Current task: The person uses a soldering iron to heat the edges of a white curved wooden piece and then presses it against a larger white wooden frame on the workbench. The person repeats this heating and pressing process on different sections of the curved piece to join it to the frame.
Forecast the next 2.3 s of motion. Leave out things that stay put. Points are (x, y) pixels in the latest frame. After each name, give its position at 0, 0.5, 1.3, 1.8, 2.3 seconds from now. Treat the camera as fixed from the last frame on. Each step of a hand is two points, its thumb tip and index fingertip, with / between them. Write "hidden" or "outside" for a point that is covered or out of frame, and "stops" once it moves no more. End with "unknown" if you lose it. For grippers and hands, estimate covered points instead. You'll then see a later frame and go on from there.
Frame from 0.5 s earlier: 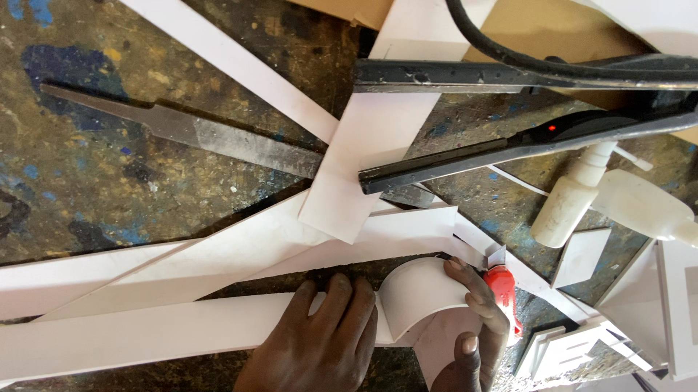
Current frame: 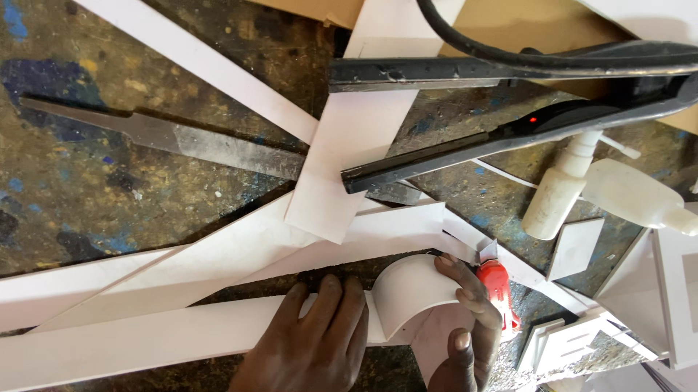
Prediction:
translucent white squeeze glue bottle: (633, 195) (633, 195) (633, 195) (617, 207) outside
left hand: (365, 320)/(357, 294) (362, 314)/(356, 297) (336, 284)/(336, 270) (350, 290)/(347, 276) (347, 289)/(341, 275)
right hand: (461, 335)/(456, 297) (463, 336)/(453, 296) outside (592, 206)/(683, 186) outside

